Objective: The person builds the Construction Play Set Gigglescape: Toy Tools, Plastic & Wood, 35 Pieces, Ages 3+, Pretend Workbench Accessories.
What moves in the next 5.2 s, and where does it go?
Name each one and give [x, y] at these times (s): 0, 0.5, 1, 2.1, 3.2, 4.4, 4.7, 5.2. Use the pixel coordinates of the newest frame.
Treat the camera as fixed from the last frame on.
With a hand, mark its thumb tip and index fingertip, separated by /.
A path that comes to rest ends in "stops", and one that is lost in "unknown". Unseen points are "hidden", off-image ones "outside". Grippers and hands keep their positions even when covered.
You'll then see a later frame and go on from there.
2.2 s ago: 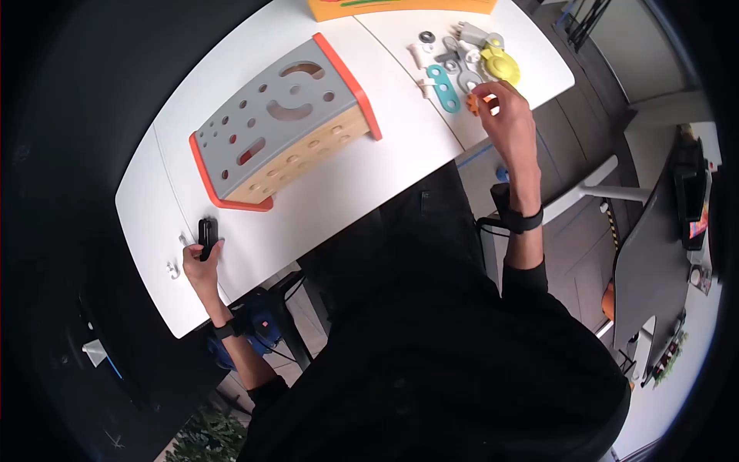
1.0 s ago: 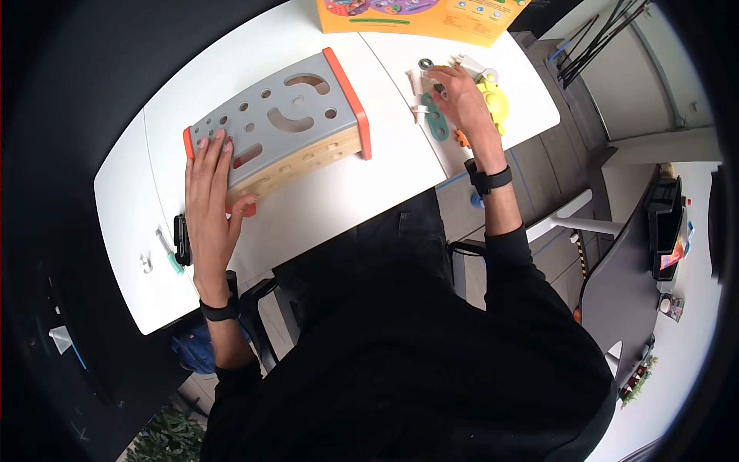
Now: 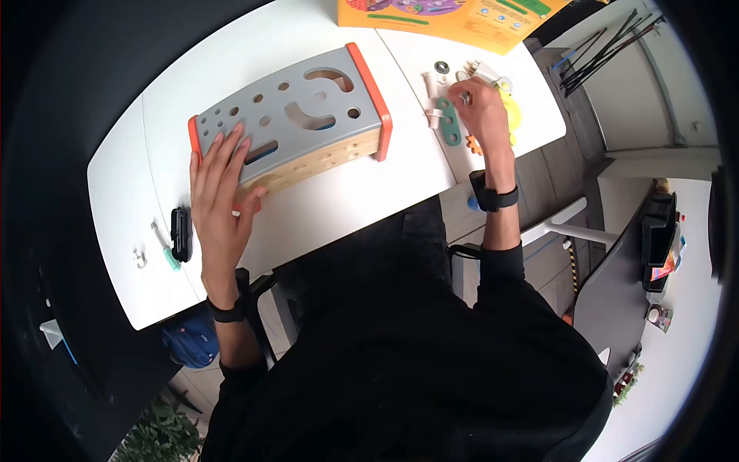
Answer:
wooden toy workbench with gray top and red ends: [293, 126] [291, 126] [291, 126] [291, 126] [291, 121] [329, 129] [364, 138] [368, 142]
short white toy bolt: [433, 118] [433, 118] [428, 119] [305, 207] hidden hidden hidden hidden
white toy nut: [443, 81] [443, 81] hidden hidden [405, 109] [406, 156] [350, 167] [336, 151]
right hand: [456, 95]/[454, 88] [494, 91]/[490, 83] [424, 121]/[433, 109] [448, 91]/[440, 79] [410, 108]/[413, 104] [410, 160]/[400, 136] [357, 169]/[347, 154] [343, 149]/[335, 136]

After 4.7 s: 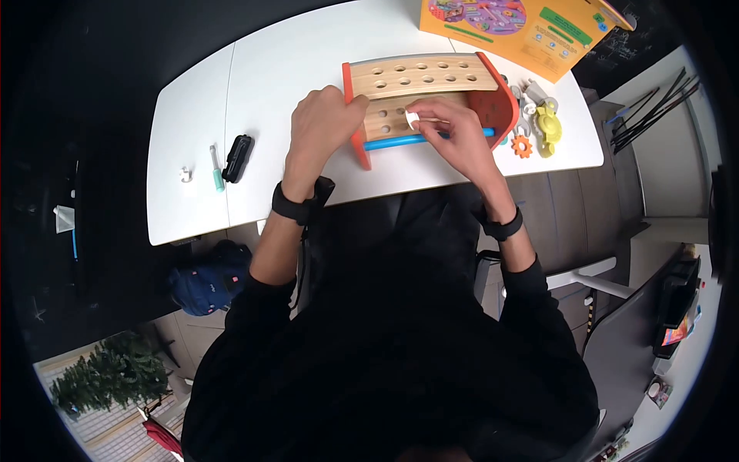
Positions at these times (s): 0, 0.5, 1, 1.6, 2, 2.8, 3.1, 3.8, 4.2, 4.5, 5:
short white toy bolt: hidden hidden [338, 109] [343, 109] [346, 110] [351, 109] [349, 110] [352, 110] [354, 110] [356, 111] [359, 113]
white toy nut: [412, 119] [402, 110] [393, 113] [388, 107] [384, 107] [380, 109] stops
left hand: [357, 96]/[338, 121] [347, 104]/[337, 130] [344, 108]/[344, 103] [355, 115]/[354, 102] [358, 114]/[365, 104] [357, 111]/[365, 106] [355, 113]/[363, 108] [356, 113]/[365, 111] [352, 104]/[361, 100] [354, 108]/[362, 108] [358, 106]/[365, 108]
right hand: [417, 120]/[413, 107] [408, 109]/[404, 97] [400, 111]/[395, 101] [396, 106]/[396, 100] [396, 108]/[393, 99] [406, 122]/[383, 109] [406, 122]/[379, 105] [404, 118]/[384, 103] [406, 121]/[386, 106] [407, 121]/[387, 106] [408, 121]/[375, 100]

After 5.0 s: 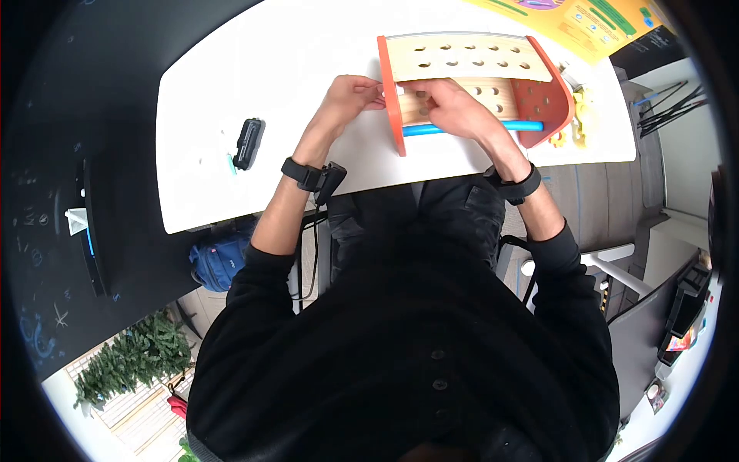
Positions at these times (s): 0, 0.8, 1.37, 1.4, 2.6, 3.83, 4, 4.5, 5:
wooden toy workbench with gray top and red ends: [472, 89] [473, 93] [470, 92] [470, 92] [431, 70] [426, 73] stops
left hand: [379, 85]/[387, 86] [401, 74]/[385, 49] [411, 74]/[394, 76] [410, 73]/[394, 78] [374, 102]/[336, 38] unknown
right hand: [436, 104]/[398, 79] [588, 84]/[572, 72] [558, 62]/[556, 49] [554, 63]/[553, 50] [512, 107]/[533, 56] unknown

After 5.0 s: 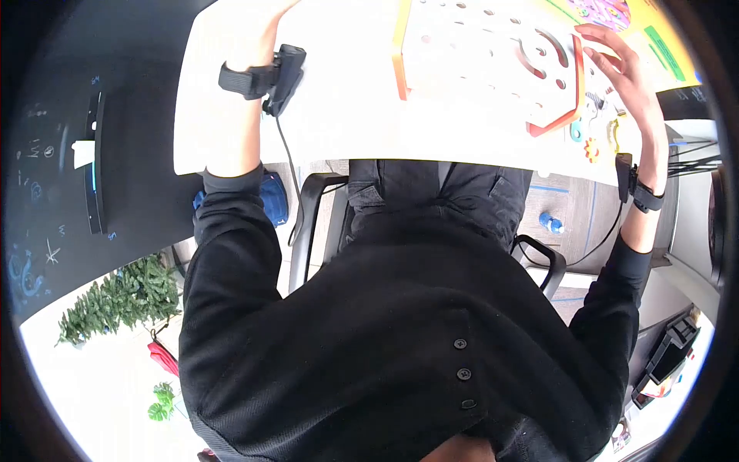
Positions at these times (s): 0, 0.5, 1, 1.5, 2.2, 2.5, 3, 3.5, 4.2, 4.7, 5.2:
yellow and white plastic toy part: [617, 133] [617, 133] [617, 133] [617, 133] [617, 133] [617, 133] [617, 133] [617, 133] [617, 133] [625, 144] [627, 144]
left hand: outside [438, 15]/outside [438, 9]/outside [457, 23]/outside [440, 23]/outside [439, 22]/outside [441, 21]/outside [446, 21]/outside [440, 14]/outside stops
right hand: [591, 47]/[580, 25] [640, 56]/[628, 32] unknown

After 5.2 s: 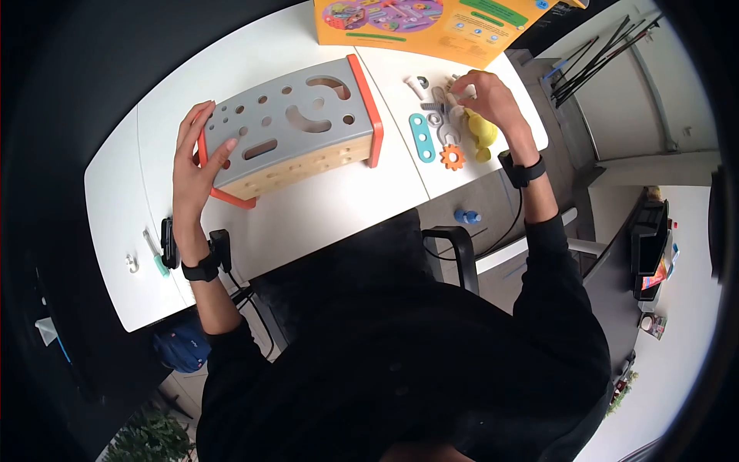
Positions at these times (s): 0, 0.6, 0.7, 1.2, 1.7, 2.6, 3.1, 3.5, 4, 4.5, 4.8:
orange gear: [453, 157] [453, 157] [453, 157] [453, 157] [453, 157] [451, 157] [430, 153] [368, 183] [288, 195] [277, 192] [277, 205]
long white toy bolt: [415, 87] [415, 87] [415, 87] [415, 87] [415, 87] [415, 87] [415, 87] [415, 87] [412, 85] [414, 69] [420, 70]
left hand: [235, 137]/[218, 104] [233, 137]/[219, 101] [235, 137]/[219, 102] [253, 145]/[249, 104] [285, 143]/[298, 107] [299, 159]/[326, 146] [371, 201]/[386, 175] [360, 181]/[367, 159] [279, 200]/[287, 171] [275, 201]/[278, 163] [276, 212]/[276, 180]
right hand: [462, 100]/[457, 86] [466, 109]/[465, 99] [466, 104]/[468, 96] [456, 116]/[455, 104] [466, 110]/[468, 101] [457, 157]/[440, 144] [427, 158]/[428, 142] [393, 176]/[385, 157] [421, 91]/[413, 83] [414, 79]/[407, 64] [424, 79]/[405, 51]

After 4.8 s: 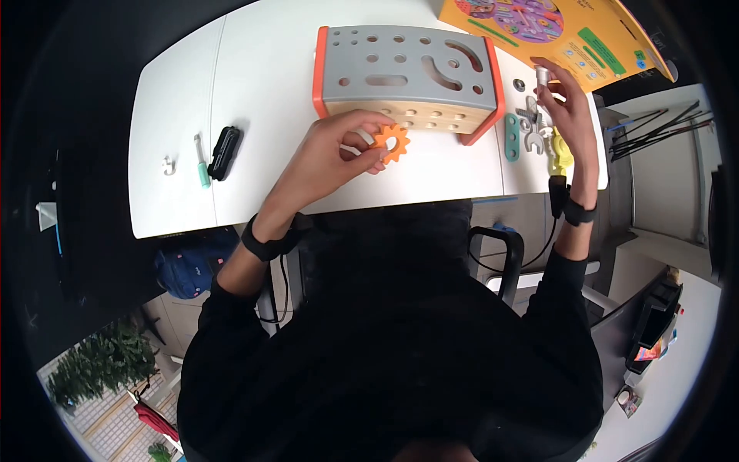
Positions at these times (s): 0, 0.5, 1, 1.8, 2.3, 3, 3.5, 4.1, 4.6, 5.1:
orange gear: [390, 142] [394, 148] [384, 129] [381, 109] stops
long white toy bolt: [542, 79] [407, 157] [387, 143] [384, 121] stops
gray toy bolt: [527, 114] [527, 114] [527, 114] [527, 114] [527, 114] [527, 115] [534, 94] [475, 137] [295, 56] [312, 100]
dark gray round nut: [518, 84] [518, 84] [518, 84] [518, 84] [518, 84] [518, 84] [518, 84] [518, 84] [519, 83] [529, 65]
left hand: [383, 150]/[393, 119] [388, 152]/[390, 124] [366, 134]/[377, 106] [417, 58]/[413, 31] [415, 56]/[412, 31] [410, 52]/[414, 30] [410, 53]/[413, 30] [463, 153]/[485, 126] [309, 63]/[304, 63] [346, 114]/[327, 98]
right hand: [541, 87]/[533, 57] [419, 171]/[412, 160] [397, 149]/[397, 136] [388, 132]/[409, 132] [534, 98]/[533, 109] [539, 120]/[542, 105] [540, 107]/[544, 99] [490, 142]/[486, 123] [524, 84]/[522, 69] [527, 61]/[527, 53]

